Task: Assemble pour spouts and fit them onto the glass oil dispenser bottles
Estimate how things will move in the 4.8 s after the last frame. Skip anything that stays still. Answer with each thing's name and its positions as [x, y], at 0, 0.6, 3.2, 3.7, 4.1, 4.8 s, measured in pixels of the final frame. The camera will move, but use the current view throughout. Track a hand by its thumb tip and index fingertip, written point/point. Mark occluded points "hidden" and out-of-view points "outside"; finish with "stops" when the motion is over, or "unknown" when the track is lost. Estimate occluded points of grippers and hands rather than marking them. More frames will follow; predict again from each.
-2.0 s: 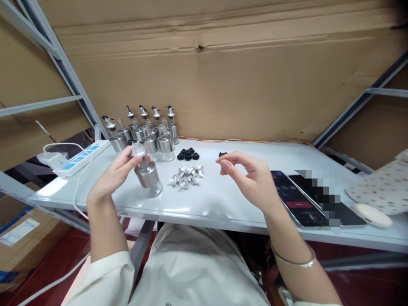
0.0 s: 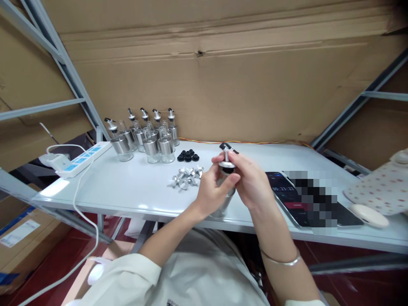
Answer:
glass oil bottle with steel sleeve: [221, 199] [220, 193] [140, 146] stops
silver pour spout body: [226, 162] [256, 166] [224, 190] [221, 191] [224, 190] [221, 194]
black rubber spout stopper: [228, 170] [247, 168] hidden hidden hidden hidden
black spout flip lever: [225, 146] [263, 160] [226, 185] [223, 187] [223, 182] [219, 186]
right hand: [227, 149]/[217, 159] [259, 163]/[250, 162] [217, 184]/[215, 178] [212, 189]/[215, 181] [214, 189]/[217, 177] [212, 196]/[218, 196]

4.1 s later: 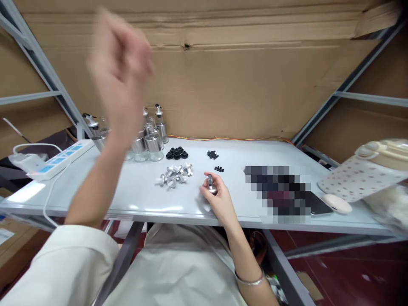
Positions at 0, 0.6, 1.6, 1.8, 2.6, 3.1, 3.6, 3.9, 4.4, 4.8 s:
silver pour spout body: [211, 187] [208, 191] [207, 196] stops
black spout flip lever: [210, 179] [206, 183] hidden hidden [209, 149] [213, 155] hidden hidden hidden hidden
right hand: [201, 186]/[204, 175] [199, 194]/[205, 193] [197, 196]/[202, 197] [196, 195]/[201, 198] [197, 192]/[204, 192] stops

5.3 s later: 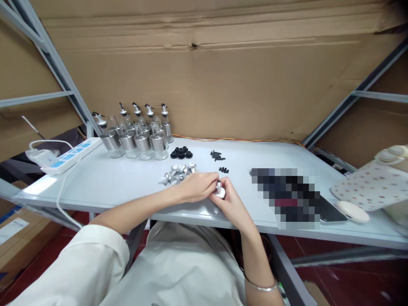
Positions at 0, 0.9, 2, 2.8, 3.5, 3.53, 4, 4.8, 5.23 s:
silver pour spout body: [220, 190] [221, 193] [219, 193] [211, 197] [229, 196] [228, 196] [218, 194] stops
black rubber spout stopper: hidden hidden hidden [209, 203] [233, 204] [233, 203] hidden hidden hidden
left hand: [216, 183]/[214, 188] [209, 186]/[209, 190] [216, 183]/[211, 191] [216, 184]/[205, 193] [222, 186]/[211, 193] [222, 186]/[212, 193] [223, 205]/[220, 188] [225, 202]/[227, 195] [220, 197]/[222, 197]
right hand: [210, 192]/[219, 190] [213, 194]/[220, 187] [222, 186]/[214, 194] [212, 194]/[210, 196] [229, 182]/[223, 192] [229, 182]/[224, 190] [223, 185]/[222, 181] [226, 187]/[225, 186] [224, 189]/[225, 188]

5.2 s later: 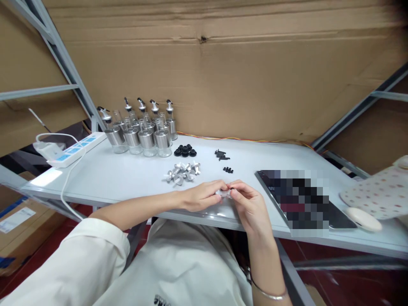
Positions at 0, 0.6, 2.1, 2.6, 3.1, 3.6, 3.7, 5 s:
silver pour spout body: [222, 194] [218, 201] [215, 178] stops
left hand: [224, 197]/[226, 198] [223, 201]/[227, 208] [222, 175]/[223, 179] [223, 175]/[223, 179] [220, 170]/[215, 174] stops
right hand: [229, 190]/[229, 188] [229, 196]/[231, 196] [229, 164]/[228, 166] [231, 166]/[232, 168] [226, 157]/[226, 168] [218, 161]/[222, 170] [218, 160]/[222, 169] [220, 166]/[220, 171]

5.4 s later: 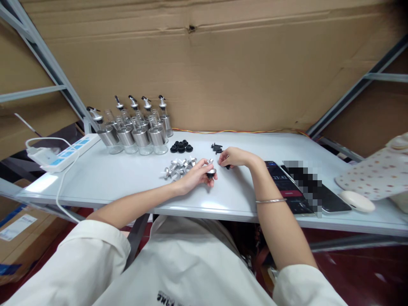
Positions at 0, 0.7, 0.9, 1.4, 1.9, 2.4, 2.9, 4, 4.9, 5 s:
silver pour spout body: [211, 169] [208, 161] [211, 149] [212, 152] [209, 154] [199, 144] [196, 141] [207, 129] stops
black rubber spout stopper: [210, 175] [206, 154] [205, 149] [206, 151] [203, 153] [196, 144] [193, 141] [180, 125] [188, 143] [188, 143]
left hand: [217, 163]/[210, 169] [213, 159]/[208, 158] [208, 158]/[202, 149] [206, 157]/[206, 153] [203, 158]/[203, 153] [196, 139]/[191, 149] [193, 132]/[188, 148] [179, 125]/[177, 126] [187, 144]/[191, 144] [187, 145]/[191, 144]
right hand: [220, 166]/[219, 166] [210, 156]/[213, 157] [213, 149]/[217, 152] [211, 153]/[216, 160] [209, 153]/[213, 160] [199, 147]/[200, 154] [199, 144]/[199, 144] [208, 129]/[207, 135] stops

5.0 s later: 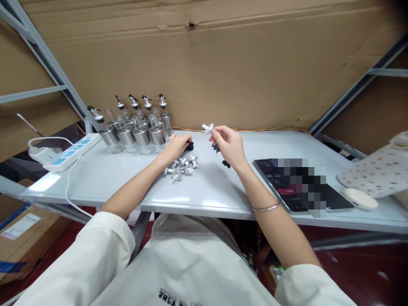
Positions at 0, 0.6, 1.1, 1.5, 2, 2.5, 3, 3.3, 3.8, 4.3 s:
silver pour spout body: [208, 128] [207, 129] [205, 151] [199, 159] [195, 160] [195, 160] [195, 160] [195, 160] [195, 160] hidden
steel-sleeved glass oil bottle with spout: [109, 136] [109, 136] [109, 136] [109, 136] [109, 136] [109, 136] [110, 135] [109, 143] [143, 180] [202, 187]
left hand: [188, 144]/[191, 143] [187, 144]/[192, 141] [188, 146]/[192, 144] [184, 145]/[193, 142] [186, 140]/[191, 138] [102, 111]/[92, 104] [102, 115]/[98, 114] [104, 119]/[100, 120] [140, 157]/[131, 160] [210, 175]/[201, 154]
right hand: [210, 129]/[210, 134] [208, 133]/[207, 135] [208, 153]/[209, 160] [205, 162]/[200, 159] [203, 158]/[199, 159] [203, 159]/[199, 156] [203, 155]/[198, 149] [206, 154]/[202, 149] [216, 153]/[213, 145] [216, 166]/[206, 155]

